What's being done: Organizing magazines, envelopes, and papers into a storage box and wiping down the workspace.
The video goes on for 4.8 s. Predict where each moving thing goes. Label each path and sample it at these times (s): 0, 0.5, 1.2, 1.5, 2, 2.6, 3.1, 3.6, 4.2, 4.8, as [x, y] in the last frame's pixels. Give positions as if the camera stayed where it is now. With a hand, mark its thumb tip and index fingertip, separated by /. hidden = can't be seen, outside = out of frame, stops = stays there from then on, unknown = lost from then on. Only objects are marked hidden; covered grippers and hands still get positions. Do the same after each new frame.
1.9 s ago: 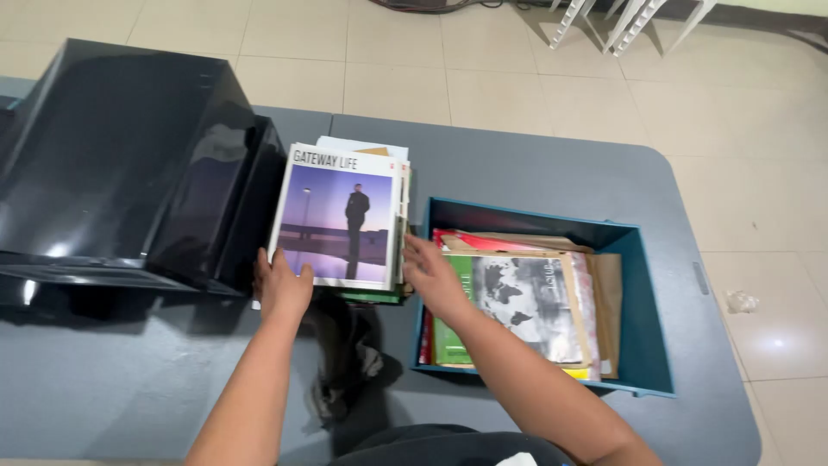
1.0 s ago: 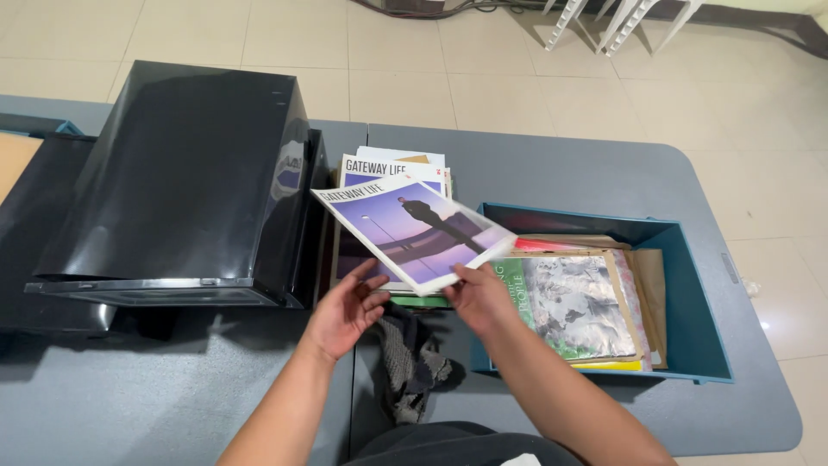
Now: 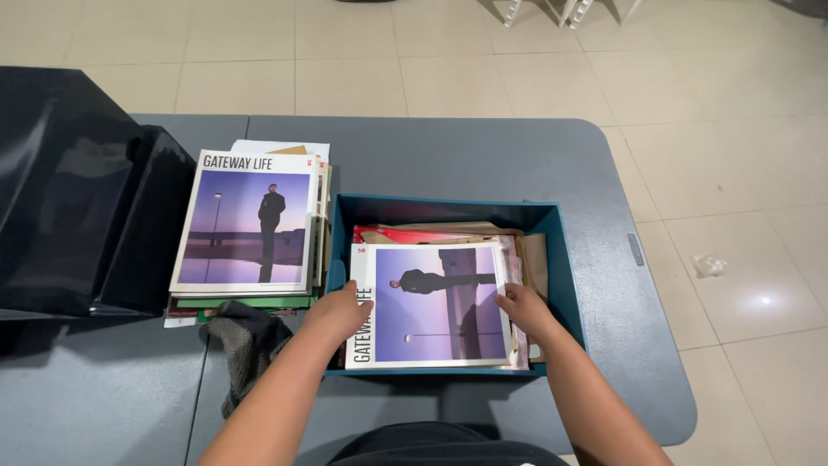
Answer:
purple Gateway Life magazine: [248, 220] [248, 220] [243, 222] [220, 220] [241, 232] [428, 283] [427, 302] [412, 307] stops
purple Gateway Life magazine: hidden hidden hidden hidden [244, 214] [244, 214] [244, 214] [271, 228] [264, 240] [279, 240]
left hand: [367, 303]/[350, 282] [270, 259]/[258, 245] [202, 278]/[212, 279] [186, 267]/[201, 260] [101, 259]/[171, 241] [370, 261]/[358, 246] [353, 264]/[338, 241] [212, 279]/[188, 267] [194, 276]/[209, 271] [203, 301]/[230, 296]
right hand: [497, 296]/[503, 286] [354, 268]/[353, 245] [265, 288]/[295, 263] [228, 294]/[229, 288] [315, 227]/[315, 206] [491, 273]/[498, 255] [479, 270]/[486, 249] [266, 279]/[292, 252] [258, 295]/[280, 260] [293, 275]/[310, 245]

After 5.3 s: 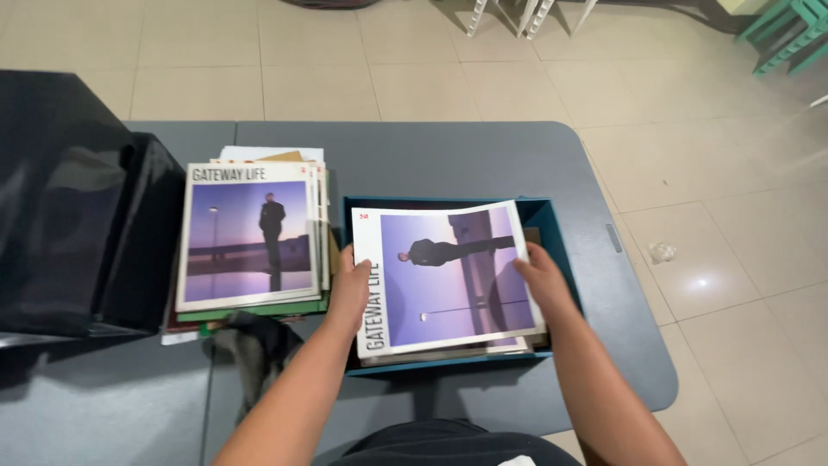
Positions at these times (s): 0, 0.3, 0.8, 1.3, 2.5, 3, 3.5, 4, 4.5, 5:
purple Gateway Life magazine: [445, 277] [440, 296] [445, 297] [420, 284] [420, 284] hidden hidden hidden hidden hidden
purple Gateway Life magazine: [248, 233] [248, 233] [248, 233] [254, 235] [280, 235] [455, 276] [441, 298] [455, 297] stops
purple Gateway Life magazine: hidden hidden hidden hidden [238, 222] [238, 222] [238, 222] [266, 236] [294, 239] [293, 237]
left hand: [367, 262]/[366, 246] [384, 278]/[372, 262] [383, 276]/[370, 252] [201, 263]/[174, 251] [154, 267]/[206, 253] [385, 270]/[378, 259] [385, 292]/[363, 283] [230, 277]/[199, 265] [220, 276]/[208, 273] [226, 266]/[213, 259]
right hand: [516, 260]/[516, 244] [503, 288]/[507, 275] [477, 275]/[498, 244] [277, 263]/[297, 227] [335, 238]/[328, 228] [523, 271]/[525, 258] [504, 279]/[514, 263] [305, 285]/[317, 266] [269, 311]/[280, 307] [284, 306]/[283, 308]

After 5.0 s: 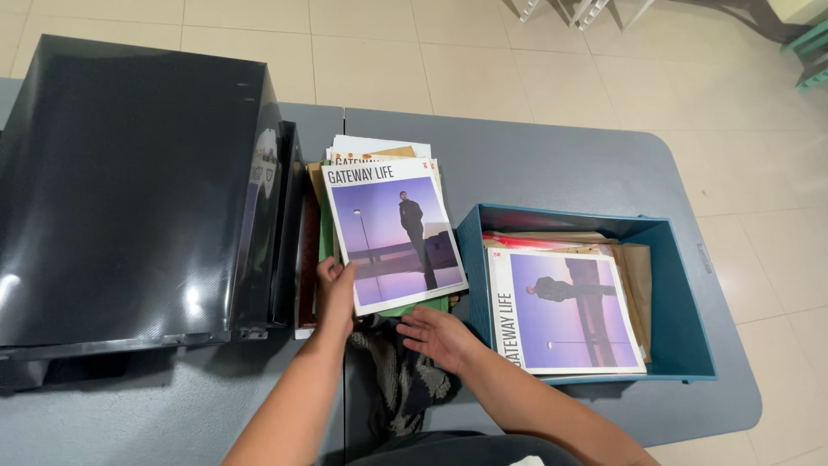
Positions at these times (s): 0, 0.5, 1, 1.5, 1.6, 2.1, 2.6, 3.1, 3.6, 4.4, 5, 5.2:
purple Gateway Life magazine: [393, 233] [399, 222] [573, 279] [556, 305] [558, 304] [569, 307] [569, 307] [569, 307] [569, 307] hidden hidden hidden
stained magazine with seated man on cover: hidden hidden [404, 224] [404, 224] [404, 224] [404, 224] [399, 225] [389, 227] [514, 273] [571, 308] [576, 312] [576, 312]
green folder: hidden [337, 264] [337, 264] [337, 264] [337, 264] [337, 264] [337, 264] [337, 264] [337, 264] [337, 264] [395, 239] [399, 243]
left hand: [354, 265]/[335, 255] [359, 276]/[406, 275] [535, 282]/[518, 256] [537, 303]/[497, 283] [537, 304]/[492, 285] [415, 271]/[390, 249] [368, 273]/[338, 259] [411, 295]/[408, 274] [408, 270]/[430, 253] [533, 311]/[513, 295] [354, 288]/[319, 267] [357, 284]/[339, 270]
right hand: [418, 311]/[411, 312] [488, 253]/[463, 247] [660, 288]/[646, 269] [636, 310]/[631, 299] [631, 311]/[630, 299] [496, 286]/[489, 255] [425, 297]/[436, 281] [452, 263]/[440, 256] [628, 282]/[608, 262] [642, 291]/[643, 272] [461, 307]/[437, 299] [435, 310]/[412, 316]

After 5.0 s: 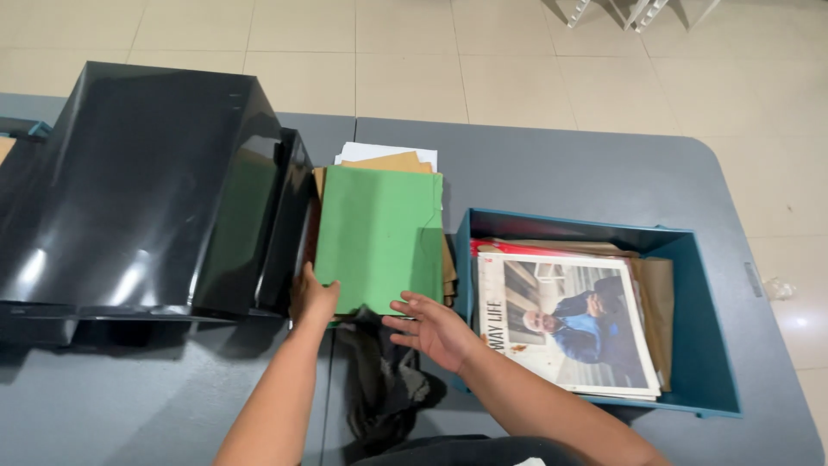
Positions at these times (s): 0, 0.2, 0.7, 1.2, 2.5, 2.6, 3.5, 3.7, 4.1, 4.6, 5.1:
green folder: [380, 238] [384, 242] [369, 226] [501, 263] [564, 322] stops
tan paper envelope: [386, 163] [386, 163] [386, 163] [386, 163] [386, 163] [383, 234] [374, 243] [411, 252] [549, 288] [566, 320] [571, 324]
left hand: [336, 282]/[306, 261] [340, 279]/[327, 265] [304, 270]/[344, 272] [370, 243]/[395, 229] [368, 279]/[346, 269] [352, 277]/[355, 275] [390, 309]/[400, 301] [366, 299]/[382, 293] [457, 296]/[451, 254] [496, 328]/[489, 304] [387, 291]/[367, 274]
right hand: [415, 302]/[400, 295] [396, 305]/[378, 310] [413, 263]/[405, 254] [604, 291]/[585, 268] [438, 298]/[442, 271] [420, 292]/[426, 280] [407, 257]/[410, 231] [451, 260]/[445, 225] [635, 302]/[637, 253] [662, 331]/[669, 290] [463, 310]/[457, 273]

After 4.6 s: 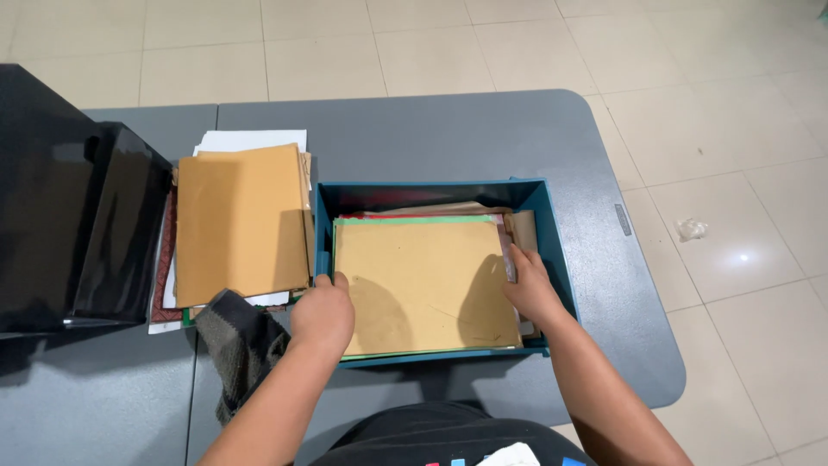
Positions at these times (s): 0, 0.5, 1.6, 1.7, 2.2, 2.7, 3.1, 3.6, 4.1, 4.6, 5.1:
orange manila envelope: [242, 224] [242, 224] [237, 233] [230, 224] [263, 212] [436, 281] [423, 293] [414, 296] stops
torn brown envelope with papers: hidden hidden hidden hidden [242, 226] [242, 226] [242, 226] [242, 226] [242, 226] [242, 226] [259, 225]
left hand: [336, 305]/[331, 282] [235, 284]/[215, 270] [189, 260]/[193, 246] [168, 257]/[175, 240] [196, 289]/[210, 264] [327, 316]/[344, 289] [339, 314]/[334, 296] [232, 282]/[213, 274] [215, 286]/[203, 278] [206, 303]/[203, 309] [193, 304]/[176, 290]
right hand: [509, 284]/[514, 244] [296, 292]/[290, 256] [260, 278]/[268, 262] [260, 266]/[270, 251] [332, 225]/[334, 195] [467, 217]/[448, 210] [445, 235]/[430, 213] [275, 274]/[274, 240] [221, 314]/[230, 273] [216, 345]/[226, 321] [216, 320]/[214, 288]

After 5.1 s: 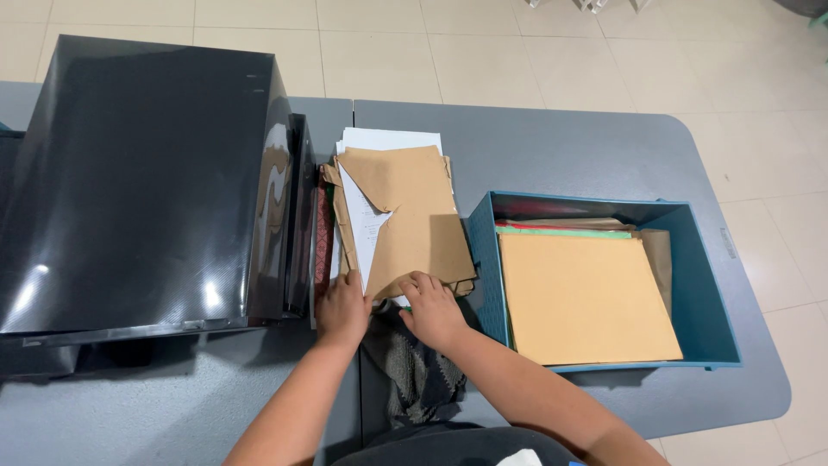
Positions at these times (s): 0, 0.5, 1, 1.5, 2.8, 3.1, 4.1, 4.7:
torn brown envelope with papers: [401, 220] [403, 221] [396, 217] [475, 234] [581, 290] [587, 289] [570, 289] [602, 286]
left hand: [370, 297]/[355, 282] [361, 274]/[350, 279] [396, 256]/[395, 268] [361, 247]/[361, 229] [551, 299]/[521, 272] [583, 295]/[569, 264] [614, 264]/[609, 245] [613, 271]/[607, 245]
right hand: [405, 315]/[403, 283] [398, 319]/[397, 292] [407, 289]/[403, 250] [587, 231]/[587, 211] [679, 246]/[654, 237] [655, 261]/[679, 243] [644, 244]/[640, 243] [662, 235]/[664, 213]

